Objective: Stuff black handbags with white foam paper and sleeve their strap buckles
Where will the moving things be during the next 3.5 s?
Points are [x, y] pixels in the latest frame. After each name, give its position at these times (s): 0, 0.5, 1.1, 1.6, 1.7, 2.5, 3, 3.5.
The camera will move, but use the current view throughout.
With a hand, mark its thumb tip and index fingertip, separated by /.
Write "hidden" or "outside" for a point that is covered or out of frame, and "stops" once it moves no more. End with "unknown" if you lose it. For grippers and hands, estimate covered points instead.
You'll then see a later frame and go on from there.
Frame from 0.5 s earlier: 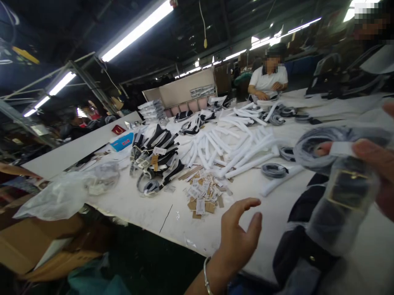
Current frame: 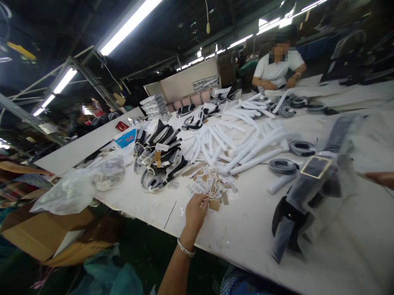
brown and white hang tag with string: hidden hidden [209, 191] [213, 184] [214, 180] [268, 188] [281, 176] [290, 195]
left hand: [208, 200]/[208, 197] [213, 195]/[210, 192] [214, 196]/[212, 191] [216, 178]/[213, 179] [216, 169]/[211, 171] [279, 155]/[271, 164] [268, 150]/[262, 157] [281, 151]/[280, 158]

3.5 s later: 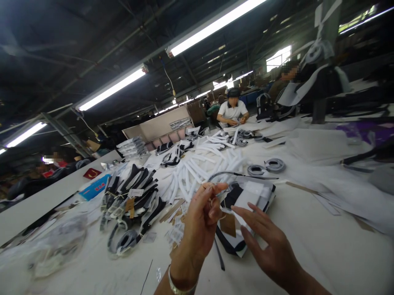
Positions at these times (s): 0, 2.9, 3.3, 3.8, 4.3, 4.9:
black handbag with white foam padding and coiled strap: [247, 206] [247, 206] [247, 206] [247, 206] [247, 206] [269, 232]
brown and white hang tag with string: [230, 221] [314, 259] [313, 247] [298, 256] [284, 266] hidden
left hand: [213, 187]/[216, 192] [287, 261]/[276, 229] [298, 270]/[279, 226] [305, 268]/[330, 255] [276, 286]/[277, 279] outside/[257, 294]
right hand: [243, 227]/[234, 209] [308, 259]/[288, 245] [297, 250]/[300, 233] [301, 262]/[275, 212] [310, 242]/[294, 224] [258, 220]/[252, 212]

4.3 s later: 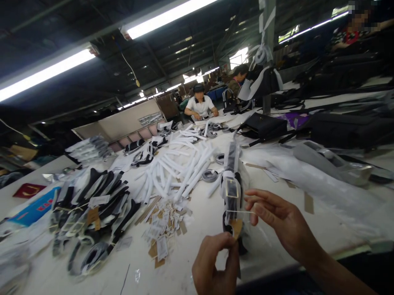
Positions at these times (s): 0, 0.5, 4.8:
black handbag with white foam padding and coiled strap: [234, 201] [228, 207] hidden
black handbag with gold zipper and buckle: [264, 126] [264, 126] [272, 144]
left hand: [232, 244]/[231, 238] [224, 257]/[221, 256] [248, 199]/[222, 173]
right hand: [252, 204]/[244, 194] [218, 197]/[216, 192] [247, 105]/[253, 109]

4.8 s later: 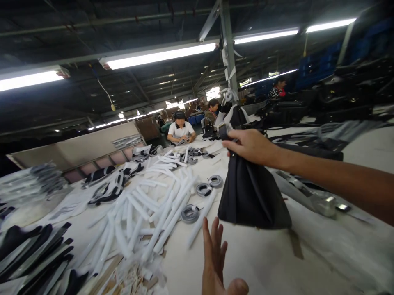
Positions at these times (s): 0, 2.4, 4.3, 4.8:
black handbag with gold zipper and buckle: [252, 188] [263, 254] [227, 239] [227, 239]
left hand: [236, 273]/[202, 221] outside unknown
right hand: [222, 144]/[229, 148] outside outside outside

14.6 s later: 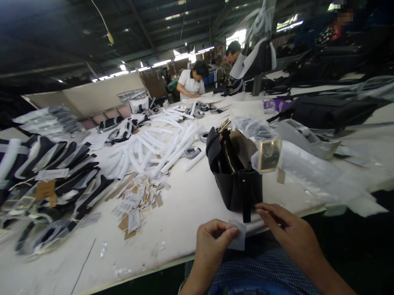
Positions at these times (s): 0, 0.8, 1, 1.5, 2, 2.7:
narrow translucent strap sleeve: [237, 235] [235, 248] [235, 247] [239, 238] [250, 256] [245, 210]
left hand: [238, 229]/[234, 233] [235, 251]/[229, 254] [235, 249]/[232, 251] [242, 225]/[242, 228] [235, 213]/[238, 212] [241, 197]/[239, 199]
right hand: [259, 212]/[255, 208] [245, 223]/[245, 224] [243, 223]/[243, 225] [249, 215]/[245, 209] [247, 224]/[244, 212] [253, 205]/[249, 199]

